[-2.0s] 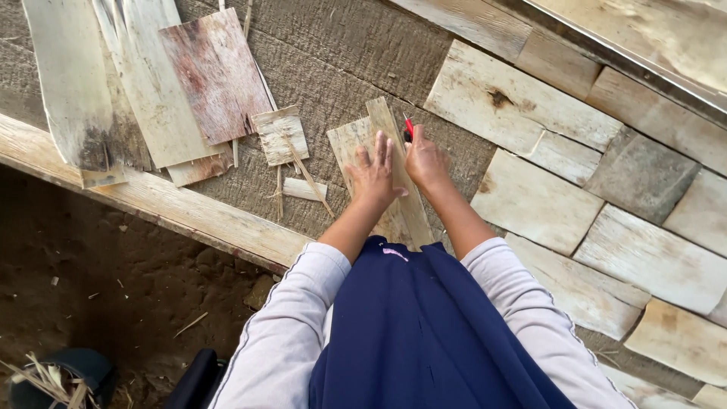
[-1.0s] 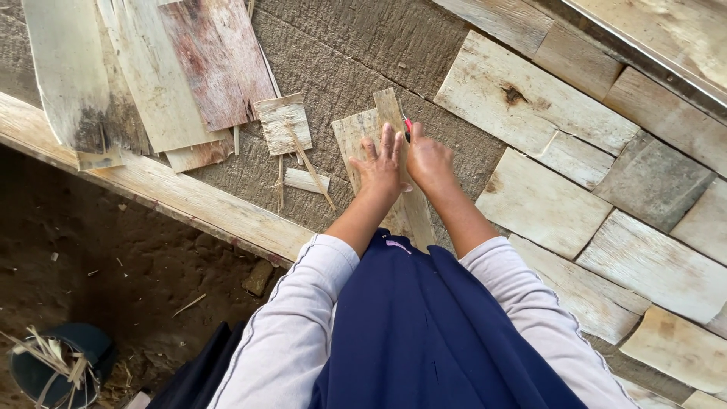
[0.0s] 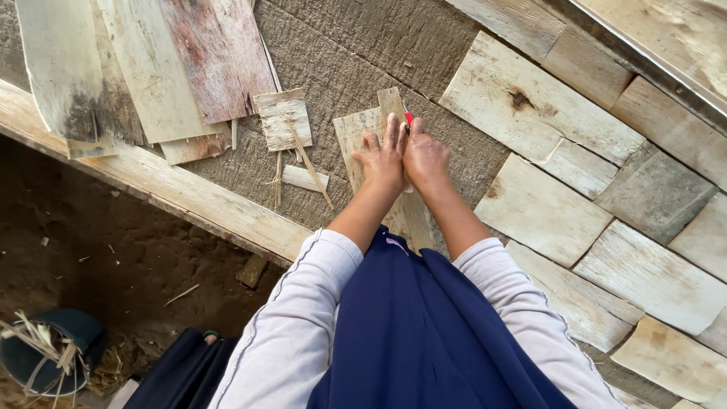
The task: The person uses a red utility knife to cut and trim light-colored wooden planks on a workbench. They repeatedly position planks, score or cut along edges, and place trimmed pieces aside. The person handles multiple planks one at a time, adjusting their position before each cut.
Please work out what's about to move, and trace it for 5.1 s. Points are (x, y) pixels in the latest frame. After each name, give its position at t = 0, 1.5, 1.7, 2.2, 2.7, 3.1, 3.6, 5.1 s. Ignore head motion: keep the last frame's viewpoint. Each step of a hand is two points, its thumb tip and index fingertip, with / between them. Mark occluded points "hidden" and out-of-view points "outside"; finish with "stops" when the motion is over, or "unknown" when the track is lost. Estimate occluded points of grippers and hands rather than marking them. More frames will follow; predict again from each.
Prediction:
red utility knife: (409, 119) (418, 162) (419, 159) (421, 181) (422, 181) (427, 200) (428, 208) (433, 226)
left hand: (400, 186)/(402, 128) (404, 193)/(399, 129) (406, 189)/(401, 137) (404, 191)/(399, 137) (399, 206)/(402, 153) (399, 200)/(403, 152) (401, 208)/(403, 162) (402, 219)/(410, 182)
right hand: (407, 140)/(412, 134) (415, 183)/(423, 174) (412, 184)/(423, 172) (424, 203)/(427, 194) (423, 201)/(427, 193) (430, 220)/(432, 212) (432, 228)/(433, 219) (435, 249)/(437, 240)

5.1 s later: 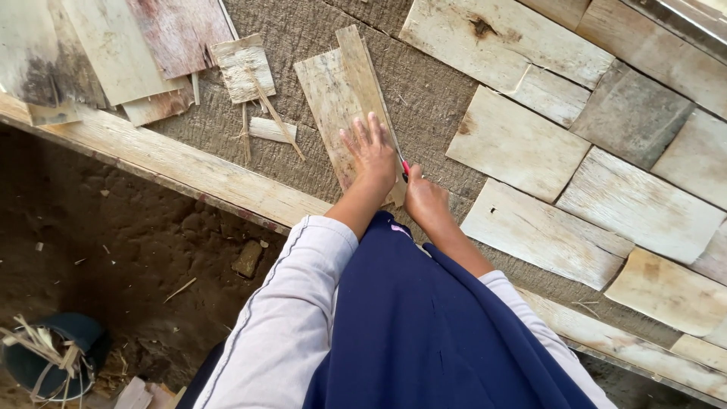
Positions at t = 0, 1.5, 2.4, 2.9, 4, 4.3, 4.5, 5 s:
red utility knife: (406, 169) (413, 185) (407, 171) (410, 186) (417, 205) (420, 217) (429, 217) (407, 166)
wooden straightedge strip: (373, 112) (373, 116) (373, 117) (377, 124) (382, 133) (385, 138) (387, 145) (371, 151)
speckled pale veneer plank: (343, 123) (344, 125) (345, 123) (344, 124) (345, 123) (345, 123) (348, 125) (349, 137)
left hand: (375, 167)/(380, 129) (387, 182)/(383, 138) (394, 188)/(383, 138) (385, 184)/(382, 137) (388, 182)/(385, 146) (390, 188)/(383, 147) (396, 194)/(384, 146) (358, 157)/(331, 140)
right hand: (409, 192)/(411, 183) (413, 203)/(418, 199) (410, 192)/(413, 184) (419, 206)/(418, 199) (426, 224)/(424, 218) (426, 237)/(425, 230) (431, 233)/(435, 226) (390, 183)/(414, 169)

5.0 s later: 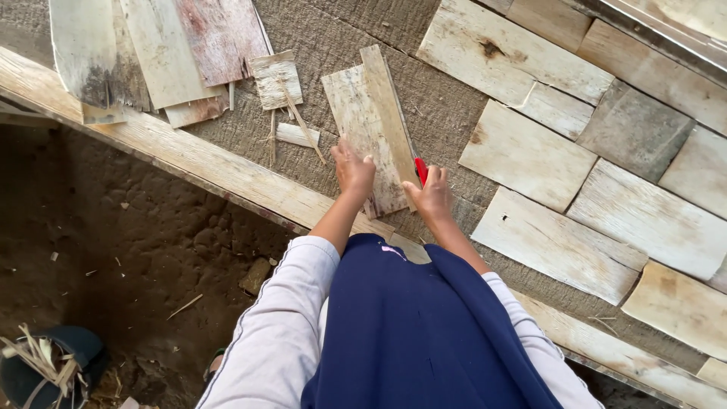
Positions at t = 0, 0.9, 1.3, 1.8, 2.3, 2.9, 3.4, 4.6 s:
red utility knife: (420, 170) (414, 137) (411, 137) (403, 132) (402, 137) (434, 122) (454, 110) (432, 110)
wooden straightedge strip: (393, 127) (352, 76) (282, 56) (282, 56) (282, 56) (313, 80) (312, 45) (300, 75)
speckled pale veneer plank: (366, 141) (330, 112) (323, 103) (328, 102) (375, 113) (381, 123) (398, 97) (382, 103)
long thin veneer sliver: hidden (290, 49) (290, 49) (290, 49) (290, 49) (290, 49) (290, 49) (267, 34)
left hand: (374, 160)/(349, 144) (323, 111)/(312, 107) (305, 119)/(304, 119) (305, 120)/(296, 109) (364, 140)/(364, 126) (355, 147)/(361, 144) (352, 118)/(352, 106) (323, 113)/(318, 112)
right hand: (403, 186)/(426, 173) (410, 154)/(416, 148) (391, 134)/(396, 133) (403, 142)/(395, 139) (385, 143)/(405, 125) (415, 133)/(422, 136) (431, 115)/(437, 117) (411, 119)/(416, 120)

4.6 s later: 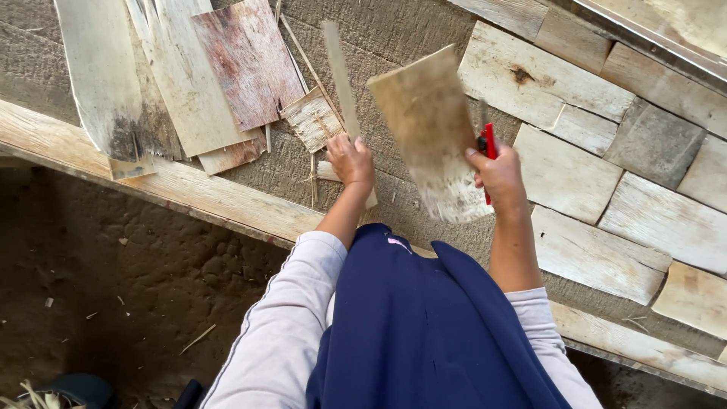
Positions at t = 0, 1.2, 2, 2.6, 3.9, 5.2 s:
red utility knife: (488, 142) (481, 176) (452, 200) (461, 182) (507, 231) (504, 231)
speckled pale veneer plank: (435, 136) (431, 164) (446, 190) (439, 192) (456, 199) (448, 200)
long thin veneer sliver: (315, 75) (297, 30) stops
left hand: (358, 142)/(352, 141) (370, 134)/(374, 139) (386, 168)/(386, 168) (371, 155)/(372, 157) (454, 239)/(482, 186) (464, 188)/(470, 181)
right hand: (467, 151)/(471, 152) (483, 190)/(482, 186) (453, 211)/(451, 207) (465, 196)/(469, 175) (507, 248)/(511, 235) (512, 250)/(510, 233)

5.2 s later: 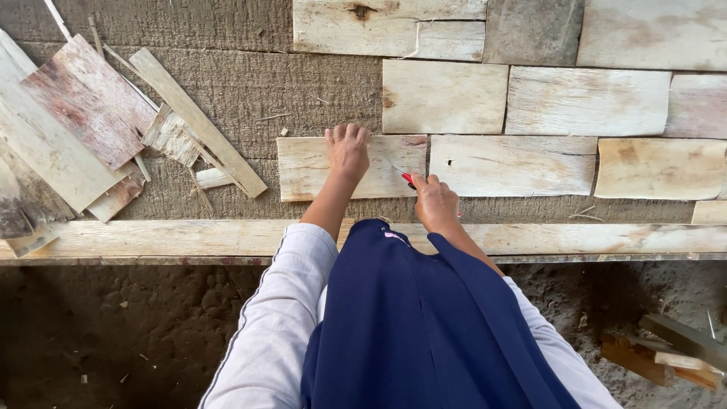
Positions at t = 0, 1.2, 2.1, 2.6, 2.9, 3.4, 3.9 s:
red utility knife: (408, 178) (444, 162) stops
right hand: (421, 194)/(414, 178) (448, 178)/(450, 164) stops

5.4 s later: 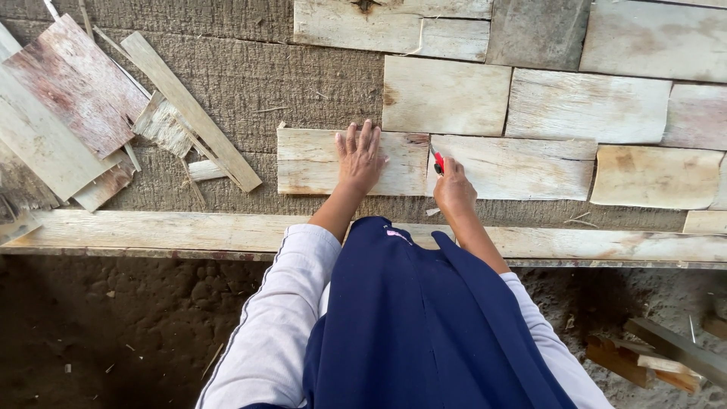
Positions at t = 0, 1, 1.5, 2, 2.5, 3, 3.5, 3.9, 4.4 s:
red utility knife: (438, 161) (401, 167) (375, 156) (281, 110) (285, 113) (266, 112) (244, 133) (203, 142) (135, 114)
wooden straightedge strip: (192, 111) (192, 111) (192, 111) (192, 111) (192, 111) (192, 111) (198, 116) (176, 108) (101, 107)
reddish veneer sheet: (77, 85) (77, 85) (77, 85) (77, 85) (77, 85) (77, 85) (77, 85) (77, 85) (59, 88)
long split cream veneer sheet: (36, 123) (36, 123) (36, 123) (36, 123) (36, 123) (36, 123) (36, 123) (36, 123) (24, 106)
thin tan wood stick: (209, 153) (209, 153) (209, 153) (209, 153) (209, 153) (209, 153) (209, 153) (205, 193) hidden
left hand: (385, 161)/(377, 131) (357, 172)/(343, 143) (335, 166)/(328, 150) (312, 177)/(309, 150) (300, 179)/(301, 149) (304, 184)/(302, 160) (205, 167)/(185, 157) (198, 146)/(195, 149) (68, 145)/(30, 140)
right hand: (443, 178)/(444, 165) (407, 184)/(405, 170) (373, 166)/(376, 156) (277, 125)/(295, 126) (287, 129)/(298, 127) (265, 124)/(268, 116) (244, 143)/(241, 123) (208, 154)/(201, 120) (138, 129)/(125, 98)

